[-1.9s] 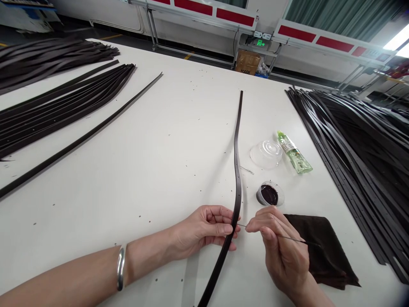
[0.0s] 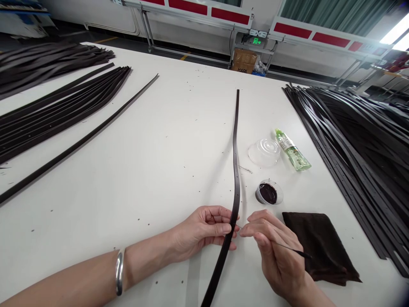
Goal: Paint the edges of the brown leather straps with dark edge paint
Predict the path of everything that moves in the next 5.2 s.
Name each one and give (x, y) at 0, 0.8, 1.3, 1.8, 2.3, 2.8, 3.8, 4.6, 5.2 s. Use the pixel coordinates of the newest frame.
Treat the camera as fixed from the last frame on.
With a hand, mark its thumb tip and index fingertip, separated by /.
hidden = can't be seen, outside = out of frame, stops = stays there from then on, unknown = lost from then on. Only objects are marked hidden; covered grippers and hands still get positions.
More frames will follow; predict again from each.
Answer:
dark brown leather strap: (236, 177) (248, 175) (237, 169) (237, 169) stops
thin metal paint applicator: (273, 241) (283, 197) (290, 187) (285, 185) (299, 196) (279, 234) (274, 238) (273, 239) (301, 239)
left hand: (234, 228)/(236, 222) (236, 237)/(239, 230) (232, 225)/(235, 219) (233, 225)/(235, 220) stops
right hand: (264, 232)/(247, 236) (280, 193)/(275, 181) (280, 185)/(273, 195) (277, 185)/(271, 195) (300, 192)/(280, 201) (264, 229)/(249, 234) (258, 229)/(245, 236) (258, 231)/(245, 237) (276, 227)/(257, 227)

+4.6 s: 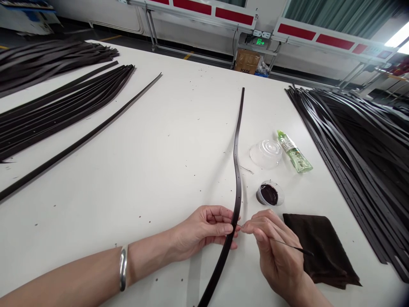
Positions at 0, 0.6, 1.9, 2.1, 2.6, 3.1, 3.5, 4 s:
thin metal paint applicator: (274, 240) (302, 240) (287, 186) (285, 186) (305, 195) (283, 238) (280, 239) (275, 240)
right hand: (259, 232)/(246, 238) (277, 228)/(259, 228) (279, 185)/(273, 196) (277, 185)/(272, 196) (305, 191)/(285, 202) (268, 232)/(253, 238) (265, 231)/(249, 238) (260, 231)/(246, 238)

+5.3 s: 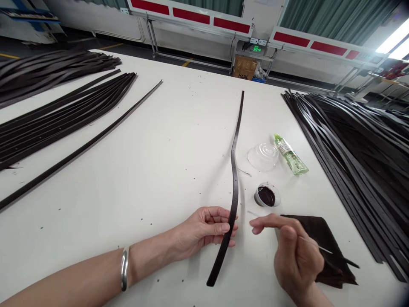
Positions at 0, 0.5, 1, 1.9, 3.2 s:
dark brown leather strap: (235, 169) (219, 182) (186, 214) (172, 242) outside
thin metal paint applicator: (300, 239) hidden hidden (225, 145) (176, 166)
right hand: (282, 229)/(261, 224) (217, 147)/(221, 146) (214, 128)/(217, 129) (215, 138)/(214, 139) (161, 166)/(162, 165)

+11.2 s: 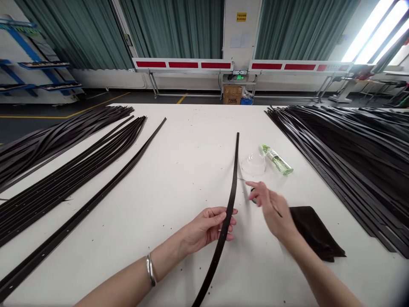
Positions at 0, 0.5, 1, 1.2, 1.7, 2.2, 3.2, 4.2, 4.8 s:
dark brown leather strap: (228, 218) (229, 201) (231, 198) (231, 198) (231, 198) (231, 204) (233, 201) stops
thin metal paint applicator: (263, 196) (281, 176) (269, 185) (269, 185) (279, 181) (263, 196) (257, 204) (254, 206) (254, 205)
left hand: (228, 213)/(237, 214) (228, 201)/(234, 200) (229, 205)/(235, 204) (230, 204)/(235, 204) (230, 204)/(234, 205) (232, 209)/(236, 205) stops
right hand: (259, 185)/(247, 188) (275, 173)/(265, 177) (263, 185)/(261, 195) (262, 185)/(260, 195) (273, 178)/(267, 191) (258, 194)/(249, 204) (248, 205)/(239, 206) (245, 205)/(236, 207) (245, 205)/(236, 208)

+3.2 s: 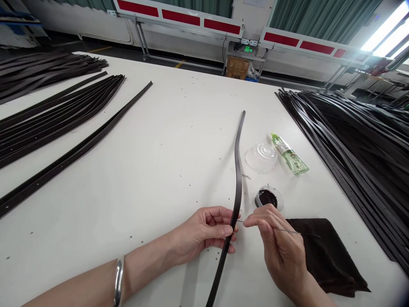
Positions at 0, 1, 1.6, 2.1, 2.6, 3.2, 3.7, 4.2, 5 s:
dark brown leather strap: (236, 213) (237, 212) (236, 212) (236, 213) (239, 213) (238, 202) (237, 203) (236, 203) (239, 208)
thin metal paint applicator: (279, 229) (275, 234) (274, 231) (279, 217) (273, 199) (289, 195) (283, 193) (299, 205) (282, 238)
left hand: (237, 230)/(237, 223) (237, 230)/(240, 224) (237, 229)/(240, 223) (235, 231)/(240, 220) (234, 243)/(241, 236) (233, 229)/(239, 225) (233, 229)/(240, 226) (235, 229)/(239, 224) (237, 235)/(240, 227)
right hand: (262, 225)/(249, 229) (258, 226)/(244, 231) (257, 227)/(243, 231) (269, 216)/(258, 213) (260, 189)/(260, 183) (280, 193)/(274, 205) (275, 193)/(271, 205) (299, 199)/(281, 213) (265, 233)/(251, 239)

